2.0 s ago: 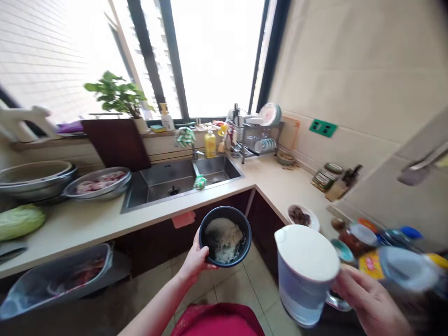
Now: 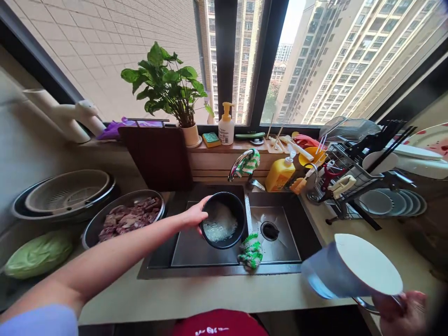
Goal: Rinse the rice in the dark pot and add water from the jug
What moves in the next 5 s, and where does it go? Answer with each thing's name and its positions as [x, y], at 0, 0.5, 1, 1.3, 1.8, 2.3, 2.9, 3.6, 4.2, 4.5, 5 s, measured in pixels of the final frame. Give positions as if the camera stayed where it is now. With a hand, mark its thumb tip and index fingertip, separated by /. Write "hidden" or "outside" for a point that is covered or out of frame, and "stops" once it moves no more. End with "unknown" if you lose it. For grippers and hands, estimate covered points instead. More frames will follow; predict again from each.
dark rice pot with copper outside: [223, 220] [217, 212] [211, 230] [208, 224] [208, 220] [209, 219] [210, 216] stops
left hand: [206, 221]/[215, 198] [202, 229]/[194, 208] [192, 240]/[192, 211] [190, 238]/[189, 207] [192, 235]/[195, 208] [195, 235]/[199, 210] [196, 234]/[203, 211] [200, 236]/[207, 213] [202, 238]/[209, 216] [202, 240]/[209, 217] [202, 242]/[210, 220]

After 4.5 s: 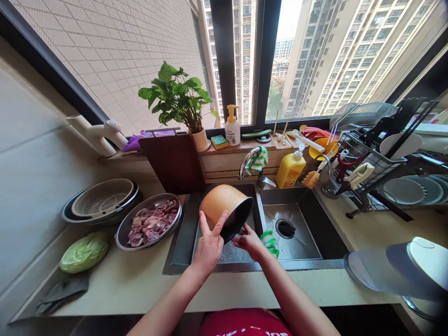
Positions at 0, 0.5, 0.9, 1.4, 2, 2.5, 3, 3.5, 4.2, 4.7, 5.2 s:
dark rice pot with copper outside: [226, 212] [226, 214] [226, 218] [231, 232] [241, 233] [231, 240] [232, 242] [232, 237] [236, 233] [242, 228] [300, 265]
clear water jug with white lid: [399, 270] [399, 270] [399, 270] [399, 270] [325, 262] [286, 267] [291, 267] [292, 258] [380, 265] [441, 270] [441, 270]
left hand: [218, 235]/[223, 214] [218, 237]/[224, 217] [216, 237]/[217, 216] [222, 249]/[215, 232] [229, 249]/[220, 224] [220, 255]/[213, 229] [220, 257]/[213, 230] [218, 255]/[209, 232] [220, 246]/[212, 218] [228, 248]/[218, 221] [278, 266]/[269, 230]
right hand: [237, 241]/[239, 220] [238, 243]/[239, 221] [238, 241]/[240, 220] [423, 303]/[440, 318] [335, 249]/[350, 263] [277, 252]/[294, 260] [278, 248]/[297, 257] [305, 248]/[321, 262] unknown

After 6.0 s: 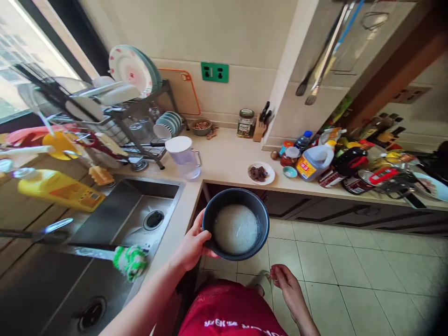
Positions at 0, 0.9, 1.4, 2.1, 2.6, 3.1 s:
dark rice pot with copper outside: [235, 224] [293, 207] [286, 199] [265, 192] [254, 196] [255, 194]
clear water jug with white lid: [184, 157] [184, 157] [183, 150] [210, 175] [228, 172] [231, 171]
left hand: [214, 236]/[207, 208] [223, 176]/[212, 171] [206, 153]/[203, 152] [205, 155]/[193, 171] [234, 160]/[219, 169] [239, 159]/[225, 167]
right hand: [276, 267]/[272, 270] [314, 217]/[321, 228] [306, 210]/[312, 221] [282, 199]/[290, 206] [270, 204]/[276, 207] [270, 202]/[276, 206]

